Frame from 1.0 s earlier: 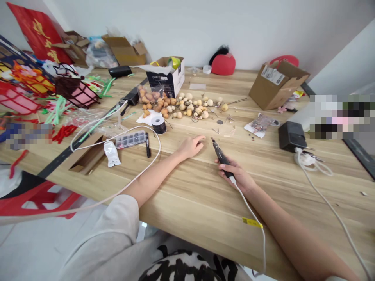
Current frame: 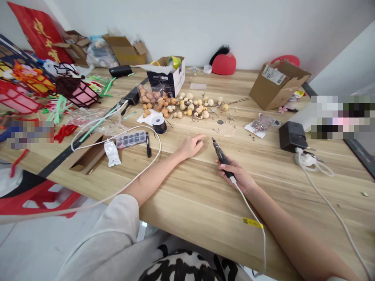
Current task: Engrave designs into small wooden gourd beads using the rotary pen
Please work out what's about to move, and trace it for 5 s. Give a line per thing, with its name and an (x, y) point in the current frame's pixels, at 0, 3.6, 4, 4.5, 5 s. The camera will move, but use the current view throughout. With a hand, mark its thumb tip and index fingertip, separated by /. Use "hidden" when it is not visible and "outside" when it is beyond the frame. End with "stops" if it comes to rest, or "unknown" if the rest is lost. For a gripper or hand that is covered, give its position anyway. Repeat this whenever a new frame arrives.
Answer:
small pale wooden gourd bead: hidden (245, 160) (192, 142) (199, 145) (201, 145)
left hand: (201, 142)/(204, 137) (243, 165)/(246, 162) (191, 136)/(194, 138) (197, 143)/(201, 137) (201, 146)/(203, 139)
right hand: (219, 167)/(218, 157) (218, 163)/(218, 159) (221, 165)/(221, 158) (218, 171)/(217, 157) (218, 175)/(218, 152)

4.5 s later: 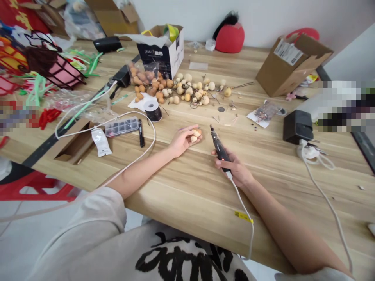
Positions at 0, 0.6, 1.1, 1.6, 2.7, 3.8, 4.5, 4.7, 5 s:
left hand: (194, 132)/(198, 127) (198, 136)/(201, 128) (198, 136)/(201, 129) (198, 135)/(200, 128) (202, 134)/(203, 129) stops

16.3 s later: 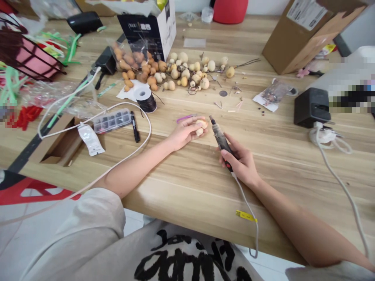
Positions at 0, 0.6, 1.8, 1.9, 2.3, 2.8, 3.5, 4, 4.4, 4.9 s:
right hand: (220, 151)/(221, 133) (218, 156)/(215, 139) (219, 156)/(213, 139) (219, 156)/(213, 139) (218, 157)/(213, 140) (218, 158)/(214, 139) (217, 157)/(214, 138) (217, 156)/(215, 137) stops

